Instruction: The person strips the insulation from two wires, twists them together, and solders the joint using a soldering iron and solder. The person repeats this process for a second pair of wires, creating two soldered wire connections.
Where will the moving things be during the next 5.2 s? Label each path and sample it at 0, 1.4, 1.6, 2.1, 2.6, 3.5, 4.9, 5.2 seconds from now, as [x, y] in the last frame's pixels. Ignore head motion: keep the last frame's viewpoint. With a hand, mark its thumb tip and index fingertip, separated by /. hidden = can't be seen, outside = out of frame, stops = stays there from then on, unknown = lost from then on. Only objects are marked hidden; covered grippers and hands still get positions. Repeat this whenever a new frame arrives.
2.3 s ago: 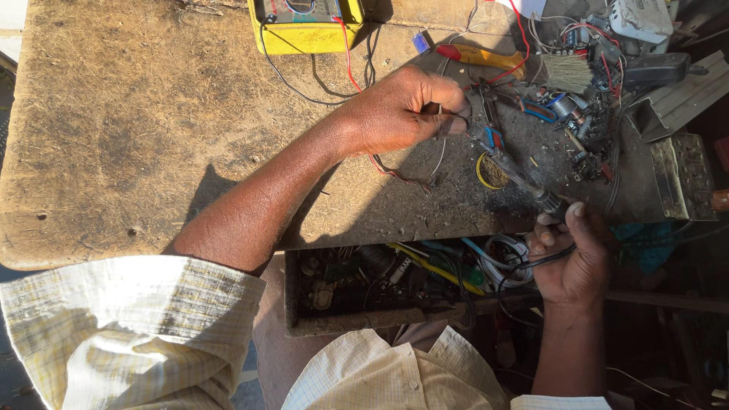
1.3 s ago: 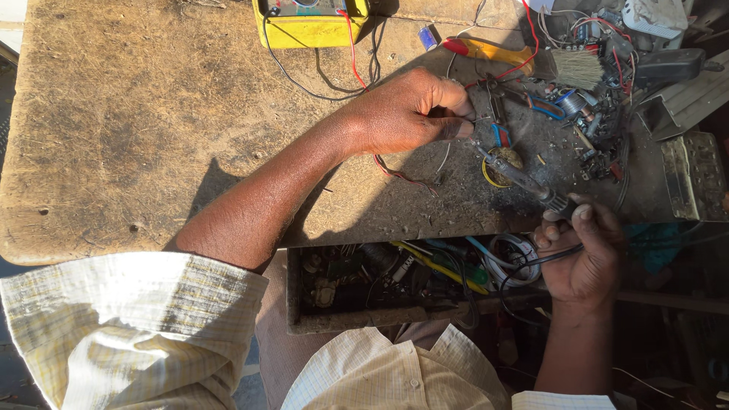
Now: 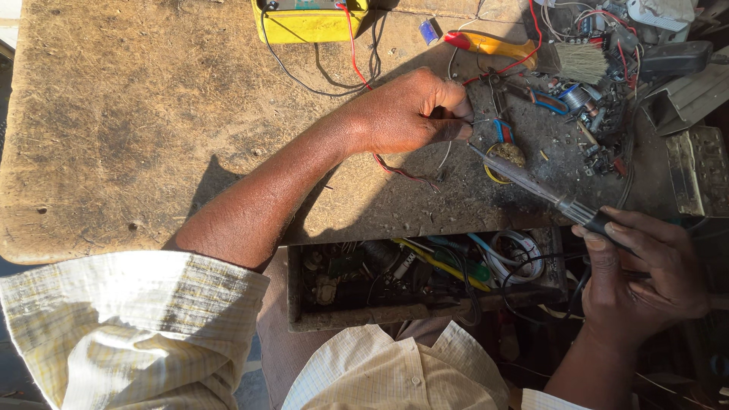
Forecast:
soldering iron with black handle: [573, 210] [571, 208] [571, 207] [571, 204] [636, 197] [687, 159] hidden [661, 152]
twisted red and black wires: [384, 164] [383, 164] [383, 164] [383, 162] [385, 163] [380, 150] stops
left hand: [468, 137]/[461, 131] [468, 137]/[462, 132] [464, 135]/[453, 130] [467, 134]/[461, 127] [470, 130]/[458, 123] [451, 107]/[451, 109] [457, 105]/[452, 107] [456, 105]/[454, 105]
right hand: [601, 227]/[614, 229] [602, 228]/[615, 223] [602, 225]/[613, 220] [602, 222]/[609, 217] [671, 221]/[660, 226] [701, 175]/[712, 168] unknown

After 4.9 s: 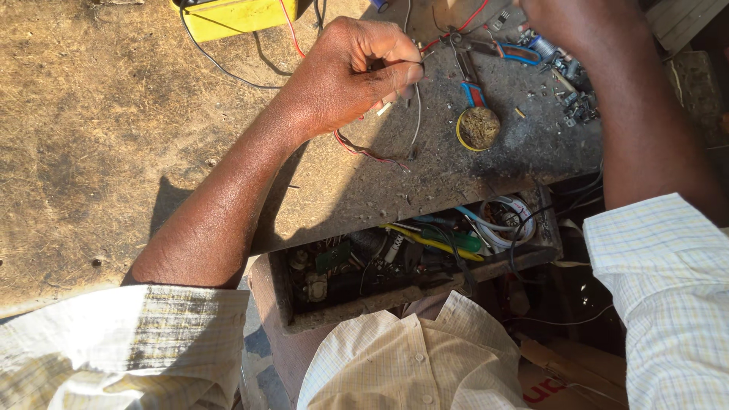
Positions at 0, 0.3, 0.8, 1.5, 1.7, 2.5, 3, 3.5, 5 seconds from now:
twisted red and black wires: [342, 140] [340, 138] [340, 137] [338, 136] [339, 137] [339, 110] [321, 87] [308, 39] [375, 83]
small metal connector with pins: hidden hidden hidden [501, 36] [515, 16] [447, 76] [458, 70] [446, 69] [433, 77]
left hand: [416, 75]/[412, 78] [416, 75]/[414, 75] [411, 73]/[413, 70] [411, 73]/[411, 71] [410, 73]/[411, 72] [385, 43]/[389, 49] outside/[354, 6] [333, 3]/[322, 10] [394, 70]/[398, 68]

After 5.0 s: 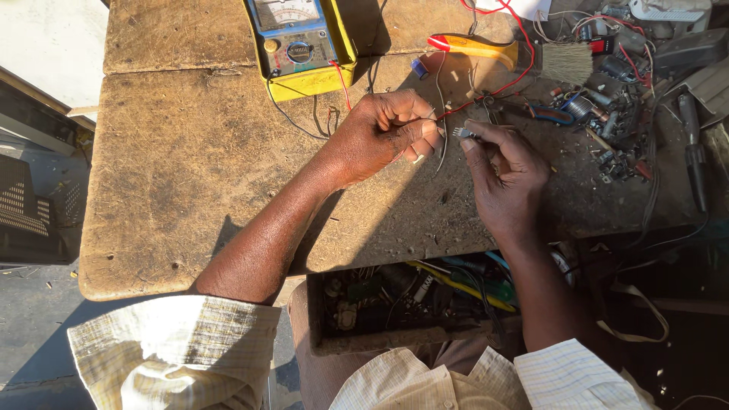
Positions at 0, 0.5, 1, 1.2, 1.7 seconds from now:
left hand: [429, 127]/[434, 125] [434, 134]/[437, 133] [436, 135]/[445, 129] [436, 139]/[446, 132] [432, 142]/[433, 143]

